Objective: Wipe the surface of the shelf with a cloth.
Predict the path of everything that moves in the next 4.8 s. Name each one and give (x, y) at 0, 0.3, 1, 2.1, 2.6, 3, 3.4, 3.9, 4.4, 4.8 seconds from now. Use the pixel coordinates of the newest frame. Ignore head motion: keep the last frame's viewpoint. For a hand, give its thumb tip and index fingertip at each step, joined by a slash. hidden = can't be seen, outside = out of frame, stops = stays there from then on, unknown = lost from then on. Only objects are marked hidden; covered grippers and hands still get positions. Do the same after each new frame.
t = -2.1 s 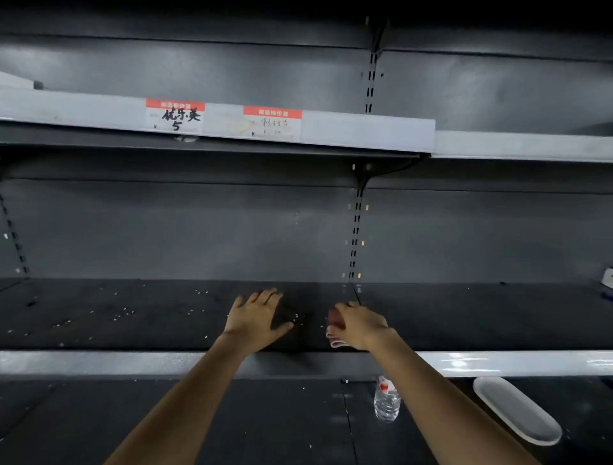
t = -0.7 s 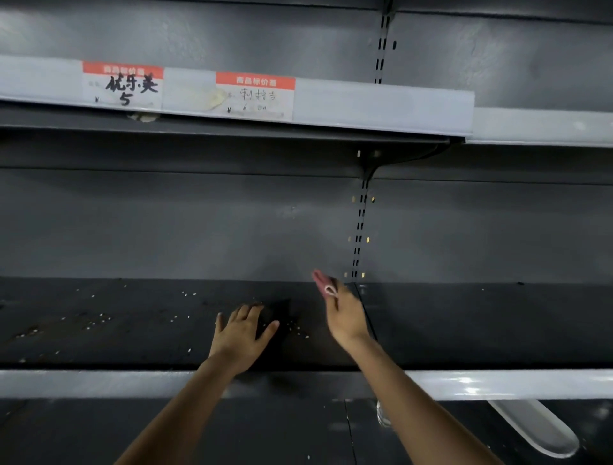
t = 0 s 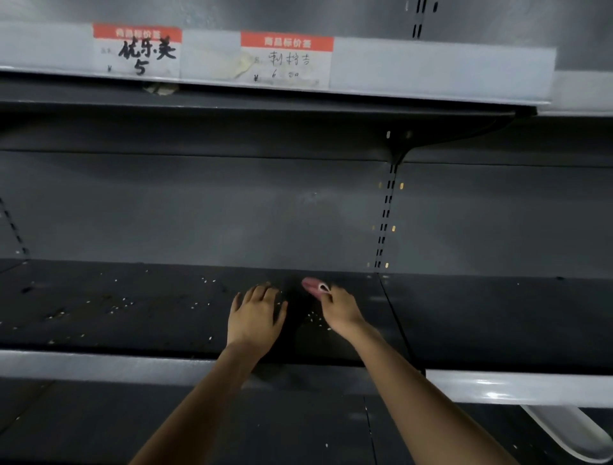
pink cloth with white trim: (315, 288) (358, 290) (303, 301) (256, 315) (338, 302) (269, 301) (297, 271) (292, 287) (264, 273) (283, 284)
left hand: (283, 299)/(278, 285) (264, 310)/(261, 296) (261, 326)/(249, 300) (220, 317)/(218, 293) (224, 311)/(219, 289) (225, 314)/(217, 291) (226, 314)/(216, 292) (220, 306)/(212, 287) stops
right hand: (321, 294)/(309, 289) (362, 293)/(357, 290) (308, 312)/(301, 305) (247, 321)/(255, 315) (336, 311)/(341, 308) (261, 309)/(268, 297) (299, 278)/(302, 281) (282, 291)/(287, 283) (268, 270)/(264, 265) (274, 286)/(276, 284)

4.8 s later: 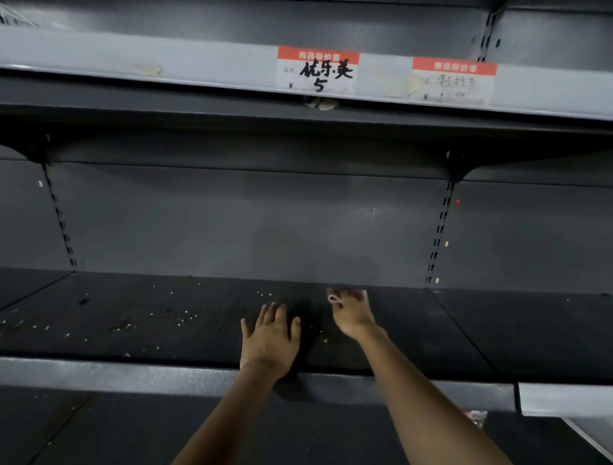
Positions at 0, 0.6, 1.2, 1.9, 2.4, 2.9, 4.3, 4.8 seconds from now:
pink cloth with white trim: (346, 297) (340, 289) (350, 334) (322, 309) (313, 336) (283, 297) (284, 319) (256, 347)
left hand: (294, 316)/(283, 298) (289, 320)/(276, 303) (282, 332)/(278, 308) (253, 333)/(251, 309) (235, 335)/(234, 309) (239, 336)/(234, 309) (231, 333)/(236, 325) (226, 334)/(229, 330)
right hand: (338, 299)/(336, 297) (347, 292)/(334, 284) (333, 346)/(346, 333) (325, 321)/(339, 295) (289, 348)/(320, 327) (283, 310)/(286, 299) (303, 325)/(280, 326) (266, 345)/(248, 343)

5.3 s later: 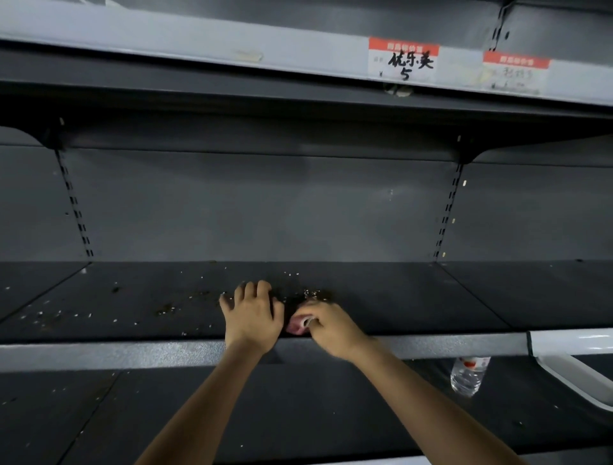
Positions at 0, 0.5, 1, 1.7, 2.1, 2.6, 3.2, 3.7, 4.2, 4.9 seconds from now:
pink cloth with white trim: (301, 321) (323, 290) (316, 309) (315, 308) (377, 291) (291, 282) (352, 290) (323, 291) (289, 291) (291, 268)
left hand: (275, 300)/(269, 294) (274, 298)/(269, 294) (275, 300)/(271, 292) (276, 299)/(270, 294) (276, 298)/(271, 291) (276, 298)/(269, 290) (276, 301)/(269, 290) (271, 300)/(265, 286) (239, 301)/(238, 287) (225, 291)/(226, 284)
right hand: (313, 323)/(289, 322) (327, 289)/(311, 289) (330, 315)/(317, 308) (323, 312)/(317, 309) (371, 294)/(370, 291) (297, 284)/(295, 285) (350, 300)/(346, 289) (312, 302)/(316, 287) (278, 301)/(284, 289) (296, 277)/(296, 273)

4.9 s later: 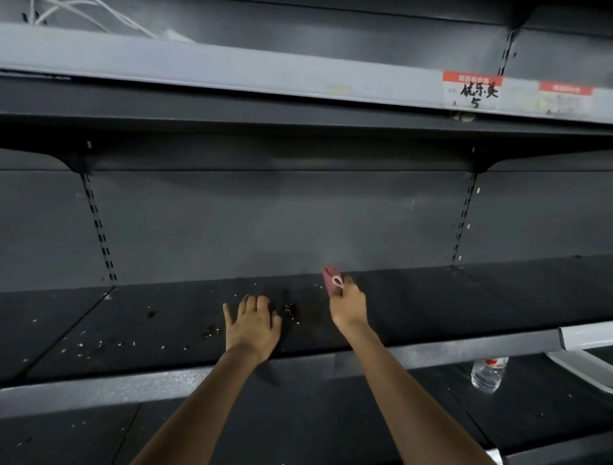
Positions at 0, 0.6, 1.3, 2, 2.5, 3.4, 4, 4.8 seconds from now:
pink cloth with white trim: (333, 282) (317, 293) (353, 283) (314, 275) (298, 286) (283, 286) (295, 276) (269, 277)
left hand: (273, 309)/(269, 302) (265, 298)/(261, 294) (269, 299)/(263, 292) (268, 298)/(265, 293) (269, 297)/(266, 291) (264, 293)/(260, 287) (249, 290)/(247, 286) (248, 288)/(247, 286)
right hand: (341, 291)/(338, 286) (316, 302)/(313, 294) (346, 292)/(343, 282) (317, 264)/(299, 261) (298, 288)/(290, 286) (286, 290)/(277, 287) (302, 282)/(299, 273) (267, 288)/(254, 284)

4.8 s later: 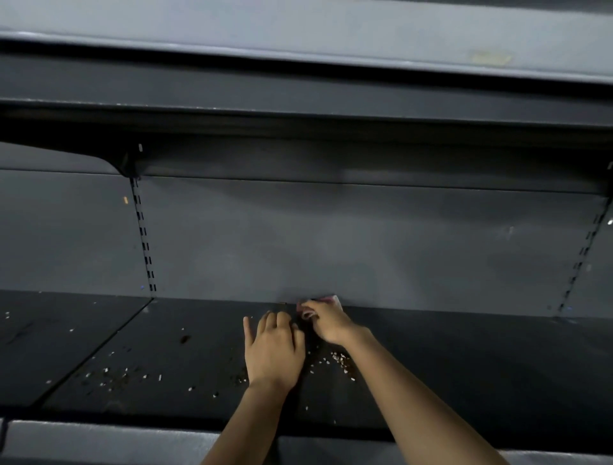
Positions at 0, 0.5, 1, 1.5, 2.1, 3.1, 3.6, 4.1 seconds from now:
pink cloth with white trim: (317, 307) (353, 316) (398, 340) (414, 335) (353, 351) (341, 354) (340, 328) (372, 365)
left hand: (293, 323)/(291, 319) (298, 326)/(297, 315) (301, 355)/(293, 339) (284, 357)/(285, 348) (283, 357)/(285, 350) (258, 367)/(260, 368) (258, 366)/(260, 366) (236, 369)/(239, 360)
right hand: (314, 320)/(299, 312) (361, 315)/(352, 316) (393, 363)/(379, 333) (426, 356)/(415, 327) (339, 363)/(337, 336) (316, 362)/(331, 330) (351, 349)/(347, 322) (350, 377)/(354, 342)

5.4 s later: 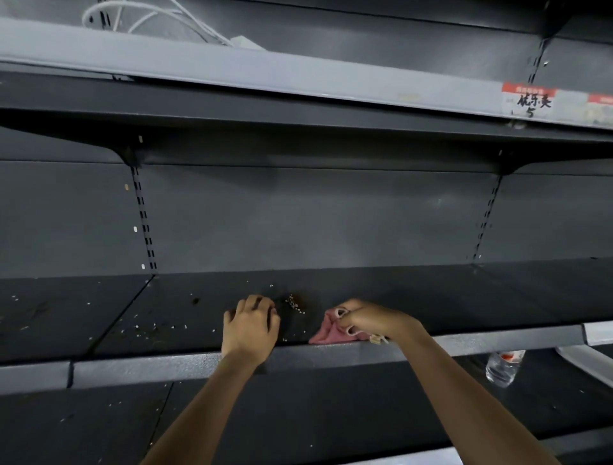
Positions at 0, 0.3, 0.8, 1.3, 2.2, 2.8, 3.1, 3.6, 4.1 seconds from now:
pink cloth with white trim: (337, 329) (305, 308) (288, 333) (292, 316) (303, 332) (332, 275) (348, 288) (301, 292) (323, 278)
left hand: (272, 308)/(272, 304) (264, 310)/(263, 301) (250, 314)/(251, 306) (245, 315)/(250, 308) (247, 315)/(251, 305) (248, 317)/(251, 305) (250, 316)/(254, 306) (250, 312)/(251, 303) (249, 301)/(247, 293)
right hand: (344, 325)/(340, 330) (315, 305)/(302, 312) (300, 326)/(290, 337) (308, 317)/(291, 313) (314, 325)/(302, 329) (344, 263)/(329, 260) (356, 299)/(352, 289) (290, 296)/(289, 286) (332, 273)/(329, 262)

